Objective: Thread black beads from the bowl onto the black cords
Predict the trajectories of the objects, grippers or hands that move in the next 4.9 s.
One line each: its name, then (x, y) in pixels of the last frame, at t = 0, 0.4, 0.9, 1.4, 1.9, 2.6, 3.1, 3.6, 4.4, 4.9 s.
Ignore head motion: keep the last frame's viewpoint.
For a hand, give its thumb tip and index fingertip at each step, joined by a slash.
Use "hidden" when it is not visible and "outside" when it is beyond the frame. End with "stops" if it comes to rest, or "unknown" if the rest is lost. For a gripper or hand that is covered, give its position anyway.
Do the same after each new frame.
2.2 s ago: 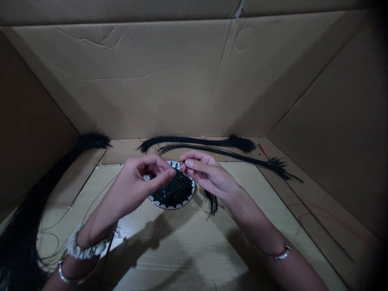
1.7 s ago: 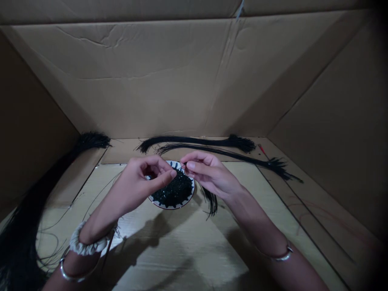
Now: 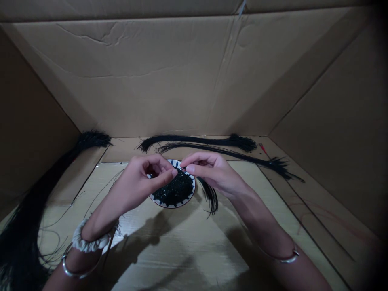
black cord being beaded: (156, 171) (155, 171) (155, 172) (157, 171) (158, 165) (154, 163) stops
left hand: (179, 170)/(174, 176) (179, 170)/(174, 175) (179, 171)/(174, 176) (179, 171)/(176, 177) (169, 167)/(173, 165) (174, 162)/(172, 166) stops
right hand: (185, 169)/(182, 164) (185, 168)/(182, 164) (184, 169)/(182, 165) (180, 168)/(178, 167) (180, 167)/(180, 168) (180, 177)/(175, 171) (181, 173)/(178, 175) (182, 166)/(182, 164) (184, 161)/(190, 160) (183, 159)/(183, 157)

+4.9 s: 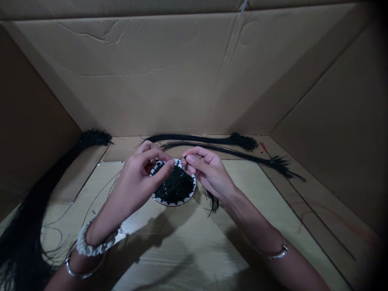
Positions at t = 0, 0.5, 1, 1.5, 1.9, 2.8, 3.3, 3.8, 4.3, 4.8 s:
small black bead: (184, 158) (184, 159) (184, 159) (183, 161) (182, 161) (177, 164) hidden hidden hidden hidden
left hand: (175, 161)/(175, 165) (175, 161)/(174, 164) (174, 160)/(175, 164) (173, 161)/(174, 165) (173, 161)/(174, 165) (173, 162)/(174, 166) (175, 163)/(171, 160) (170, 160)/(172, 163) (168, 157)/(169, 159) (166, 157)/(169, 159)
right hand: (185, 157)/(184, 155) (184, 157)/(183, 157) (184, 158)/(183, 157) (183, 159)/(182, 158) (183, 160)/(181, 160) (176, 162)/(177, 162) (179, 160)/(179, 167) (179, 161)/(180, 167) (183, 182)/(177, 174) (183, 175)/(184, 178)

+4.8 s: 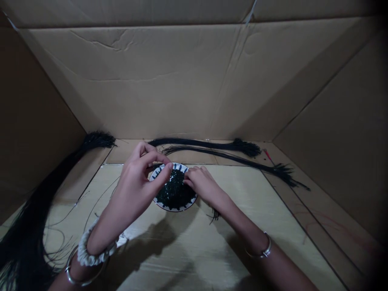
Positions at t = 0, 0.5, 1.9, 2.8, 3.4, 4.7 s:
black cord being beaded: (154, 164) (135, 157) (156, 143) (156, 144) stops
small black bead: hidden hidden (195, 135) (191, 139) (192, 140) (191, 143)
left hand: (171, 164)/(173, 166) (152, 153)/(152, 157) (175, 141)/(176, 148) (175, 142)/(176, 148) (173, 142)/(175, 149) (174, 145)/(178, 148)
right hand: (185, 180)/(185, 183) (188, 165)/(183, 164) (196, 134)/(198, 129) (191, 137)/(193, 134) (194, 137)/(193, 135) (192, 140)/(195, 136)

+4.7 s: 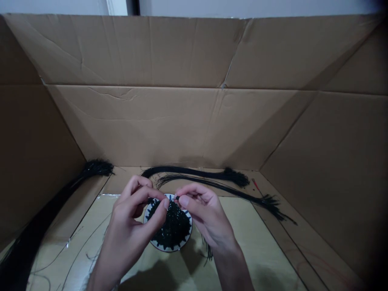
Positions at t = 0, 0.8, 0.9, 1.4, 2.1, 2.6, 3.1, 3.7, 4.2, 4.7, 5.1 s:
black cord being beaded: (149, 200) (152, 197) (152, 197) (147, 198) (139, 200) (140, 201) (150, 199) (157, 199) stops
left hand: (164, 199)/(167, 202) (163, 197)/(167, 189) (159, 196)/(168, 189) (160, 197)/(163, 197) (154, 196)/(155, 200) (155, 196)/(157, 199) (163, 195)/(166, 197) (171, 197)/(173, 197) stops
right hand: (178, 197)/(180, 191) (177, 195)/(176, 196) (178, 195)/(176, 196) (178, 188)/(172, 182) (165, 207)/(166, 202) (167, 192)/(165, 194) (181, 188)/(180, 182) (183, 194)/(184, 186) stops

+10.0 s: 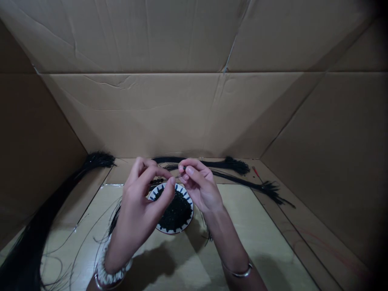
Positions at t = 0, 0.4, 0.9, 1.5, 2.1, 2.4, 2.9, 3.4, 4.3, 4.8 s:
small black bead: (184, 169) (183, 170) (182, 172) (182, 172) (181, 174) (181, 175) (181, 174) (181, 175) (180, 176) (176, 178)
right hand: (184, 168)/(183, 164) (182, 169)/(183, 167) (182, 170)/(182, 170) (183, 171)/(183, 169) (182, 172)/(183, 169) (181, 172)/(182, 169) (181, 172)/(182, 171) (182, 172)/(183, 171) (182, 173)/(183, 171) (176, 176)/(178, 174)

